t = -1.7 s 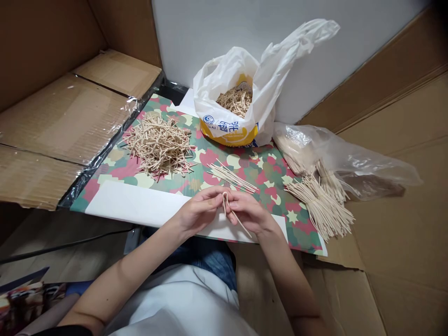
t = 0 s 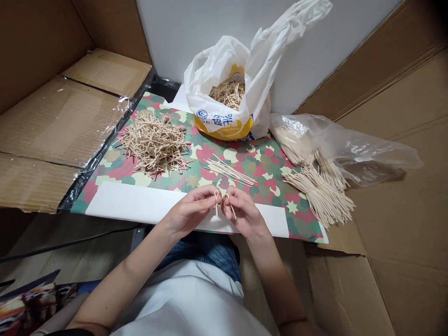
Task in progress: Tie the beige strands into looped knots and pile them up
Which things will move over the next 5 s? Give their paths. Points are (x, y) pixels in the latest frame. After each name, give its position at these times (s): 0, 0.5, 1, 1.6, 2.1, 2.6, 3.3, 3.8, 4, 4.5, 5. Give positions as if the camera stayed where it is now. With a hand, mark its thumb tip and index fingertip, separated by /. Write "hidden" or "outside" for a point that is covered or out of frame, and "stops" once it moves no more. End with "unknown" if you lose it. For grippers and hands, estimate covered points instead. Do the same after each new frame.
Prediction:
beige strand: (222, 197) (220, 204) (221, 209) (222, 214) (223, 210) (220, 211) (218, 215) (222, 208) (221, 208) (218, 202) (220, 201)
left hand: (219, 200)/(219, 204) (216, 204)/(217, 209) (219, 210)/(220, 214) (221, 215)/(222, 217) (222, 211)/(219, 213) (220, 216)/(217, 216) (224, 209)/(220, 217) (217, 210)/(222, 207) (220, 208)/(219, 210) (218, 202)/(217, 208) (219, 200)/(219, 206)
right hand: (228, 198)/(228, 204) (223, 202)/(223, 209) (220, 208)/(221, 214) (223, 210)/(225, 217) (226, 212)/(228, 221) (225, 212)/(226, 219) (224, 211)/(231, 216) (223, 206)/(229, 210) (221, 208)/(228, 211) (230, 199)/(230, 193) (223, 205)/(223, 206)

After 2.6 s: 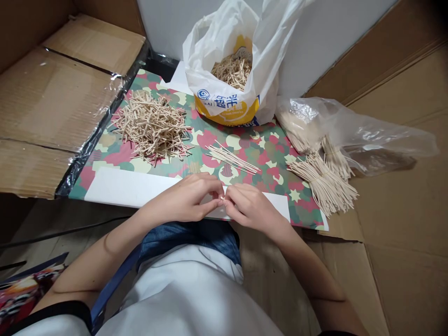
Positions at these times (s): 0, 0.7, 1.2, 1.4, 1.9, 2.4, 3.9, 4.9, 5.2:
beige strand: (222, 198) (220, 202) (225, 195) (224, 195) (221, 189) (222, 188) (223, 197) (218, 204) (220, 206)
left hand: (223, 203)/(220, 203) (227, 196)/(222, 203) (219, 197)/(224, 194) (222, 194)/(221, 197) (221, 188)/(220, 195) (222, 187)/(222, 193) (230, 209)/(228, 199) (220, 206)/(220, 207) (220, 210)/(223, 211)
right hand: (228, 199)/(229, 206) (227, 197)/(234, 203) (226, 193)/(231, 197) (224, 195)/(230, 198) (233, 186)/(234, 180) (226, 192)/(225, 193) (231, 199)/(230, 208) (229, 205)/(232, 211) (221, 211)/(228, 211)

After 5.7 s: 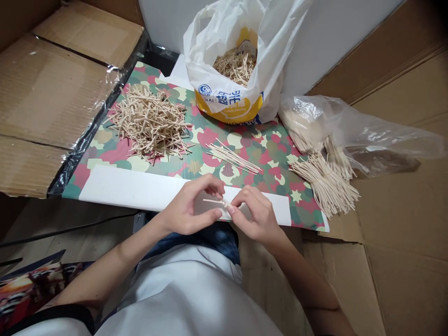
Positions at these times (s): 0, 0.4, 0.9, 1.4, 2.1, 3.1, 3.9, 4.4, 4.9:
beige strand: (224, 203) (228, 203) (231, 209) (232, 190) (214, 194) (218, 195) (208, 185) (212, 189) (213, 191)
left hand: (221, 210)/(223, 199) (211, 202)/(217, 200) (214, 204)/(220, 203) (192, 188)/(194, 187) (202, 195)/(203, 192) (216, 198)/(226, 191) (210, 182)/(207, 186) (211, 183)/(210, 186) (213, 191)/(214, 190)
right hand: (233, 205)/(237, 214) (241, 203)/(239, 202) (233, 203)/(225, 201) (264, 187)/(260, 194) (223, 199)/(222, 204) (221, 198)/(221, 204) (215, 189)/(211, 197) (214, 194)/(213, 198) (213, 194)/(212, 199)

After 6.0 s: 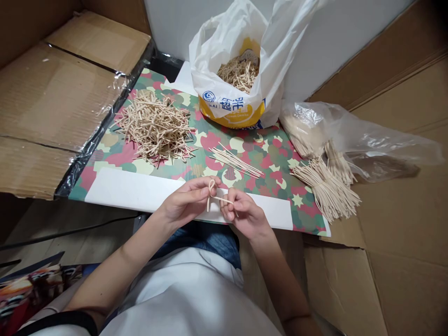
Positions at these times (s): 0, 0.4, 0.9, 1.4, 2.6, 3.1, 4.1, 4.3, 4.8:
beige strand: (216, 198) (216, 199) (221, 195) (220, 195) (225, 210) (221, 206) (228, 201) stops
left hand: (211, 191)/(212, 196) (210, 193)/(211, 201) (217, 197)/(216, 202) (219, 197)/(218, 202) (224, 209)/(223, 211) (220, 209)/(215, 213) (225, 201)/(225, 197) (223, 207)/(229, 201) (225, 203)/(226, 203)
right hand: (233, 206)/(232, 208) (233, 209)/(232, 212) (229, 198)/(229, 203) (228, 196)/(226, 200) (227, 211)/(229, 219) (221, 209)/(227, 214) (229, 202)/(234, 208) (231, 200)/(235, 206) (228, 201)/(231, 204)

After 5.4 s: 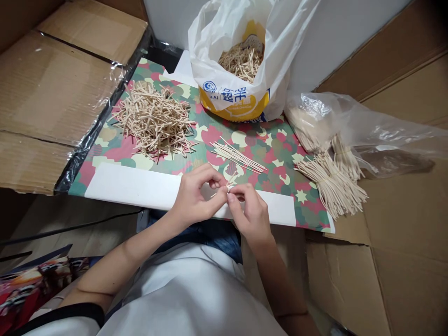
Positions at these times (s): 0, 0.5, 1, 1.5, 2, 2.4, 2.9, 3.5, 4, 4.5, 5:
beige strand: (228, 189) (228, 188) (232, 187) (229, 187) (227, 198) (223, 188) (216, 198) (224, 192) (222, 190) (217, 194) (220, 196)
left hand: (225, 188)/(225, 192) (227, 190)/(227, 191) (231, 188)/(230, 188) (227, 192)/(221, 200) (224, 196)/(211, 207) (205, 186)/(194, 198) (205, 178)/(206, 201) (218, 195)/(220, 202) (221, 189)/(229, 191) (217, 187)/(219, 191) (218, 189)/(223, 190)
right hand: (230, 197)/(229, 198) (233, 192)/(232, 197) (233, 190)/(233, 194) (261, 183)/(255, 180) (228, 199)/(228, 207) (241, 197)/(243, 184) (222, 200)/(226, 208) (229, 193)/(229, 202) (223, 196)/(223, 200) (222, 194)/(213, 200) (216, 199)/(215, 199)

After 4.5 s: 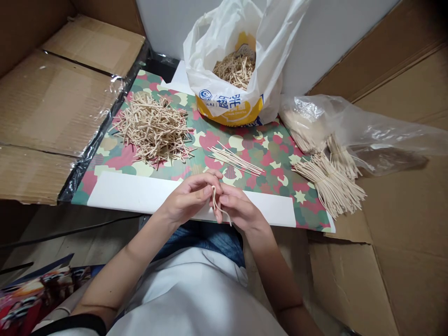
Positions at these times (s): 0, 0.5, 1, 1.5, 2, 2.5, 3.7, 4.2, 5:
beige strand: (215, 198) (218, 199) (220, 200) (225, 200) (225, 198) (224, 200) (223, 203) (223, 205) (226, 207)
left hand: (214, 192)/(217, 195) (215, 193)/(221, 194) (220, 198)/(217, 199) (219, 199)/(217, 200) (222, 200)/(224, 202) (223, 202)/(224, 204) (223, 202)/(219, 205) (221, 207)/(221, 209) (229, 206)/(225, 212)
right hand: (220, 197)/(212, 204) (214, 202)/(213, 203) (217, 203)/(217, 206) (244, 202)/(241, 206) (231, 194)/(229, 200) (228, 192)/(225, 204) (229, 203)/(232, 208) (228, 207)/(232, 216) (227, 207)/(234, 213)

